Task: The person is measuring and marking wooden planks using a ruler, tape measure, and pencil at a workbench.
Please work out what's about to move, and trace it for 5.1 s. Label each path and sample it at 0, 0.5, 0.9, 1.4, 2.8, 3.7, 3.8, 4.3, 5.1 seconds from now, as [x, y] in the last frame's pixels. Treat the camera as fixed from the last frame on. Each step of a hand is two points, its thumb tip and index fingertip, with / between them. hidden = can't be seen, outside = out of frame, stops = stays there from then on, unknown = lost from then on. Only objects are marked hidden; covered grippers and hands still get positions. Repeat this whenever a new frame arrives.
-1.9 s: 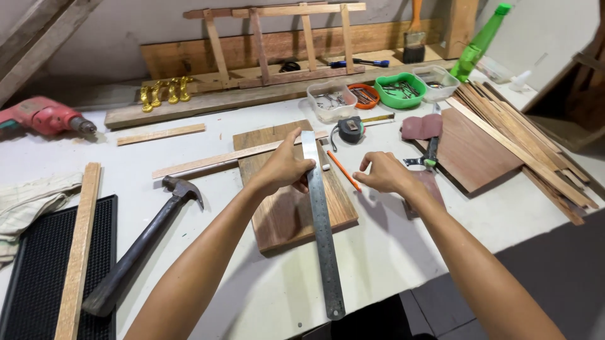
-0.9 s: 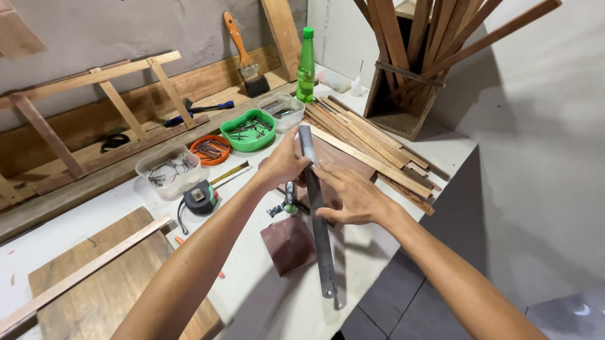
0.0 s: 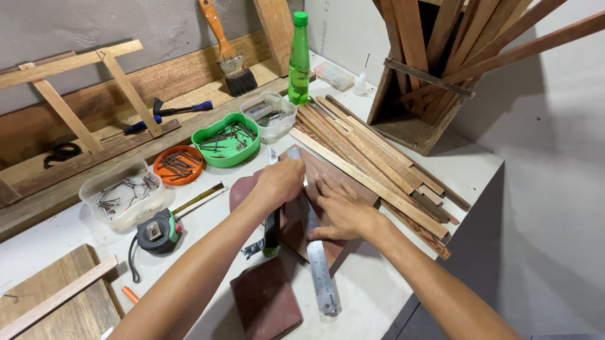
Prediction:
steel ruler: [313, 231] [304, 241] [296, 257] stops
long pale wooden strip: [47, 305] [47, 305] [47, 305] [47, 305] outside outside outside outside outside
left hand: [294, 177]/[292, 179] [285, 208]/[282, 204] [166, 309]/[156, 291] outside outside outside outside unknown
right hand: [311, 238]/[312, 188] [307, 250]/[304, 198] [198, 318]/[174, 269] outside outside outside outside unknown

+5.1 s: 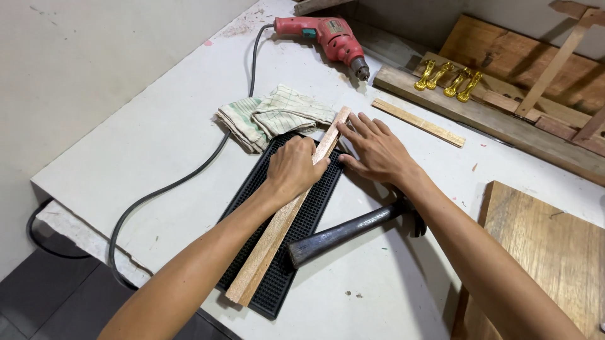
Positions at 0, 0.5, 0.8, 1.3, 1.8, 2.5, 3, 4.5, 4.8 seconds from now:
long pale wooden strip: [291, 201] [301, 208] [300, 212] [302, 204] stops
left hand: [324, 163]/[309, 158] [334, 170]/[318, 163] [341, 168]/[327, 158] [370, 181]/[369, 136] [531, 288]/[554, 252] outside outside outside outside
right hand: [340, 157]/[338, 123] [343, 160]/[345, 125] [345, 164]/[348, 131] [405, 205]/[411, 163] outside outside outside outside outside

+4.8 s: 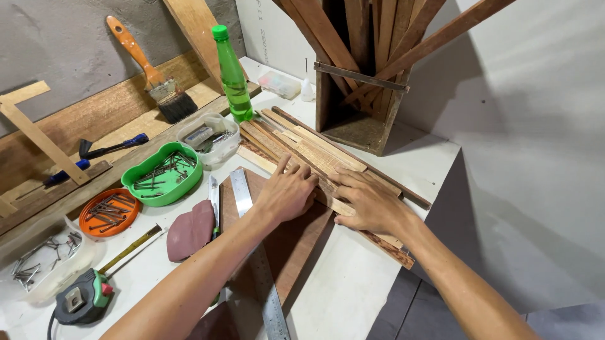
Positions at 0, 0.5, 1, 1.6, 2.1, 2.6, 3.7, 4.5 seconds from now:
long pale wooden strip: [317, 194] [317, 189] [369, 227] [365, 239] [273, 251] [147, 298] outside outside
left hand: [312, 195]/[312, 179] [300, 192]/[313, 183] [355, 261]/[363, 252] [276, 276]/[283, 257] outside outside outside outside
right hand: [338, 224]/[333, 195] [363, 229]/[362, 211] [380, 271]/[396, 259] [388, 289]/[395, 271] [247, 317]/[240, 303] outside outside outside

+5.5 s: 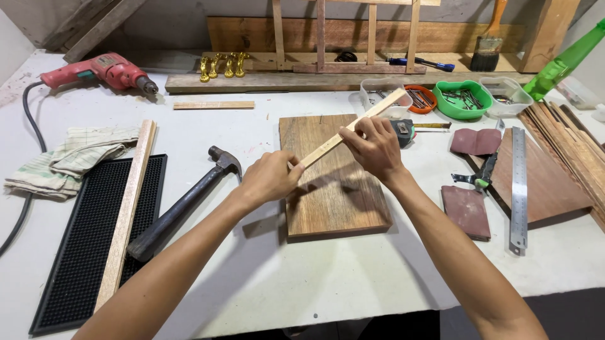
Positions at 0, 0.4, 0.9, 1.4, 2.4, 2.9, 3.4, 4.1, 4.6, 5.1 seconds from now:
long pale wooden strip: [321, 151] [332, 164] [329, 225] [339, 213] [216, 177] [279, 150] [303, 138] [303, 136] [301, 144] [301, 144]
left hand: [300, 172]/[296, 175] [343, 133]/[344, 135] [326, 181]/[319, 160] [333, 170]/[321, 149] [245, 179]/[246, 156] [292, 155]/[292, 148] [307, 141]/[308, 140] [320, 178]/[310, 134] [330, 172]/[318, 128] [377, 169]/[391, 138]
right hand: [342, 140]/[343, 133] [349, 136]/[342, 124] [334, 182]/[324, 172] [337, 172]/[328, 162] [259, 164]/[249, 155] [324, 153]/[322, 145] [342, 138]/[338, 135] [321, 163]/[348, 144] [340, 165]/[347, 141] [432, 166]/[432, 147]

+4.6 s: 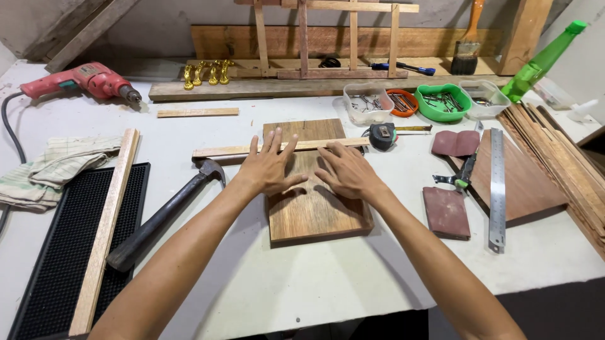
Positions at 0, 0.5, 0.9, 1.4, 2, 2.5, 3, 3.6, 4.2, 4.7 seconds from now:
tape measure with yellow blade: [382, 135] [382, 135] [389, 138] [383, 140] [414, 127] [389, 124] [304, 142] [312, 158] stops
left hand: [308, 179]/[295, 135] [353, 174]/[365, 143] [393, 148]/[403, 116] [394, 147]/[393, 110] [422, 137]/[438, 96] [396, 135]/[412, 100] [312, 154]/[317, 129] [330, 145]/[324, 153] [337, 139]/[325, 150] [336, 139]/[321, 151]
right hand: [317, 172]/[324, 147] [406, 169]/[406, 150] [430, 139]/[430, 123] [431, 124]/[427, 118] [487, 113]/[483, 112] [466, 114]/[465, 112] [367, 131]/[366, 129] [371, 147]/[368, 144] [369, 144]/[366, 145] [366, 145]/[362, 146]

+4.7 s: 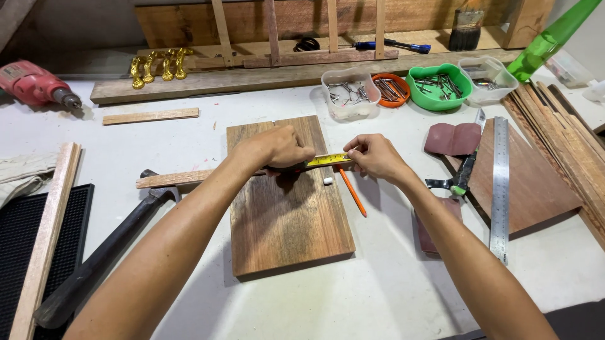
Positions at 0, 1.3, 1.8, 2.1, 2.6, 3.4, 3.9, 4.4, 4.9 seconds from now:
tape measure with yellow blade: [290, 165] [290, 163] [284, 165] [268, 165] [273, 166] [271, 165] [273, 164] [272, 161] [278, 164]
orange pencil: [353, 192] [363, 129] [323, 152] [326, 153] [343, 146] [345, 149] [349, 152] [344, 160] [346, 161]
left hand: [310, 152]/[294, 166] [314, 151]/[286, 145] [311, 158]/[285, 165] [296, 156]/[273, 169] [294, 159]/[275, 159] [292, 158]/[278, 163] [291, 157]/[280, 162] [291, 159]/[280, 163] [286, 166]/[276, 170]
right hand: [349, 153]/[346, 153] [350, 157]/[345, 153] [310, 159]/[317, 152] [309, 159]/[313, 155] [317, 137]/[318, 142] [316, 159]/[319, 159] stops

